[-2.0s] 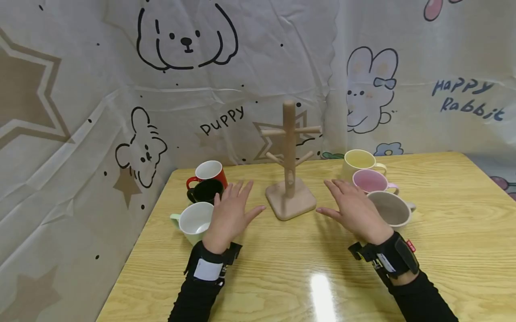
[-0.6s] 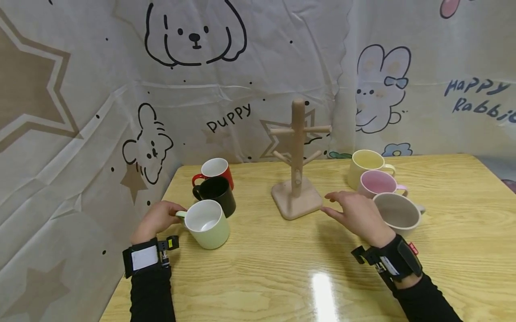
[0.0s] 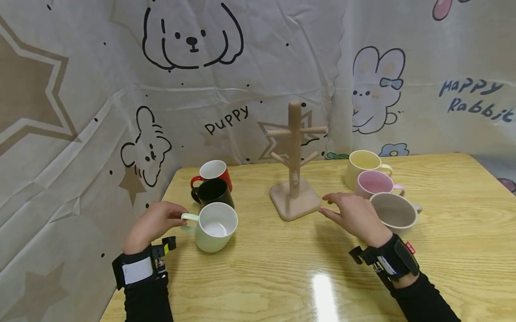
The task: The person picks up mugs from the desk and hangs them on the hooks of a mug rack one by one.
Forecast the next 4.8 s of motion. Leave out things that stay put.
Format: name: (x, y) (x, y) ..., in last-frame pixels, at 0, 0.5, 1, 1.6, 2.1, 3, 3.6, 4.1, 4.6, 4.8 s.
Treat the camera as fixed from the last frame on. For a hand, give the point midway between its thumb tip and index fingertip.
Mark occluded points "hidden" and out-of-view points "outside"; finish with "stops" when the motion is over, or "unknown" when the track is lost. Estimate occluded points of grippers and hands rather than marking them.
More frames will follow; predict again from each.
light green ribbed mug: (215, 227) (219, 227) (226, 226) (243, 220) (270, 226) (317, 217) (318, 221) (317, 218) (313, 219) (315, 213)
left hand: (186, 218) (192, 214) (207, 214) (216, 204) (243, 208) (283, 200) (283, 204) (281, 202) (276, 200) (264, 192)
right hand: (313, 204) (313, 205) (315, 206) (316, 204) (319, 201) (335, 188) (329, 182) (306, 197) (305, 199) (310, 196)

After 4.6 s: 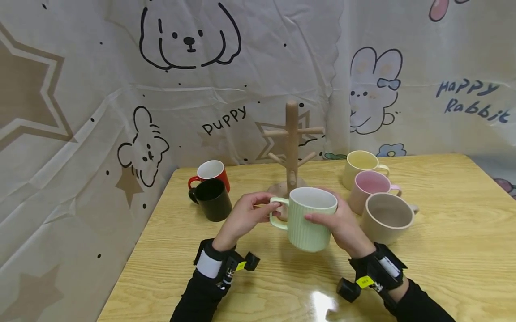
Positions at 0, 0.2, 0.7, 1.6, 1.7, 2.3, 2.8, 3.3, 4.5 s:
light green ribbed mug: (310, 219) (312, 214) (309, 204) (305, 202) (305, 202) (305, 201) (299, 203) (299, 203) (302, 200)
left hand: (274, 201) (261, 192) (240, 183) (241, 185) (242, 185) (245, 186) (248, 188) stops
right hand: (302, 200) (307, 197) (311, 191) (308, 190) (308, 189) (308, 191) (304, 194) (308, 193) (310, 192)

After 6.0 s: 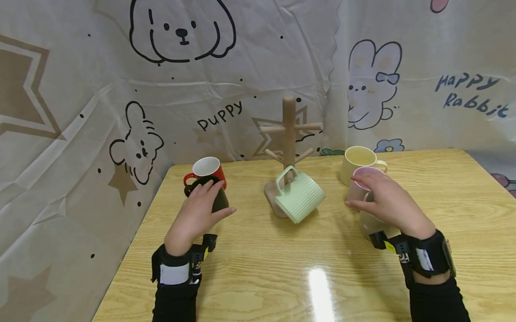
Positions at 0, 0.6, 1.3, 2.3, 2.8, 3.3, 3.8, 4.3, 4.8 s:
light green ribbed mug: (299, 197) (299, 197) (299, 197) (284, 194) (275, 189) (271, 184) stops
right hand: (341, 191) (324, 149) (273, 116) (283, 114) (287, 118) (284, 119) (284, 119) (294, 77) (306, 134)

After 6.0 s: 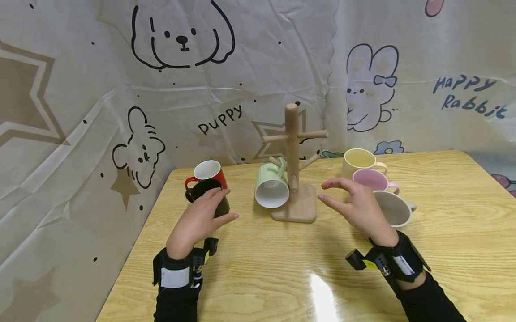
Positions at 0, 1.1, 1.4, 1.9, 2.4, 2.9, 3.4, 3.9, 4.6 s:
black mug: (212, 193) (212, 193) (212, 193) (212, 193) (212, 200) (212, 201) (221, 201) (224, 201) (228, 212)
left hand: (229, 200) (223, 199) (198, 193) (182, 188) (188, 189) (188, 194) (199, 195) (205, 193) (204, 195)
right hand: (314, 191) (312, 206) (314, 206) (315, 208) (313, 210) (312, 212) stops

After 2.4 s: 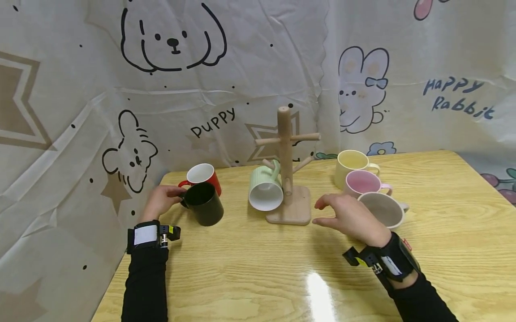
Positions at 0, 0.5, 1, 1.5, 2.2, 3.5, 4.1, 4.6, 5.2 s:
black mug: (204, 204) (205, 206) (213, 205) (217, 205) (220, 217) (303, 225) (302, 223) stops
left hand: (182, 193) (181, 197) (192, 198) (198, 197) (197, 198) (270, 203) (267, 201) stops
right hand: (307, 212) (306, 214) (304, 216) (304, 217) (305, 217) (320, 204) (323, 187) (308, 188) (291, 204)

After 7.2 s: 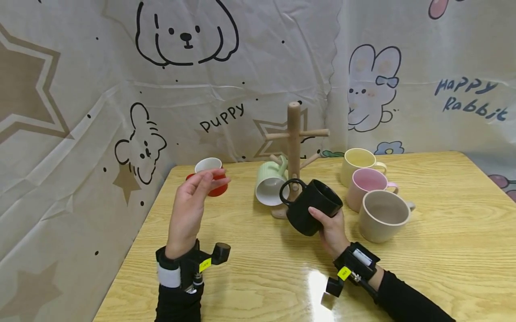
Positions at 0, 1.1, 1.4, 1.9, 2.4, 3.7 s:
black mug: (313, 207) (305, 203) stops
left hand: (216, 173) (219, 175) (221, 176) (220, 177) (214, 175) (228, 198)
right hand: (307, 198) (305, 199) (305, 200) (326, 188) (372, 160) (330, 142)

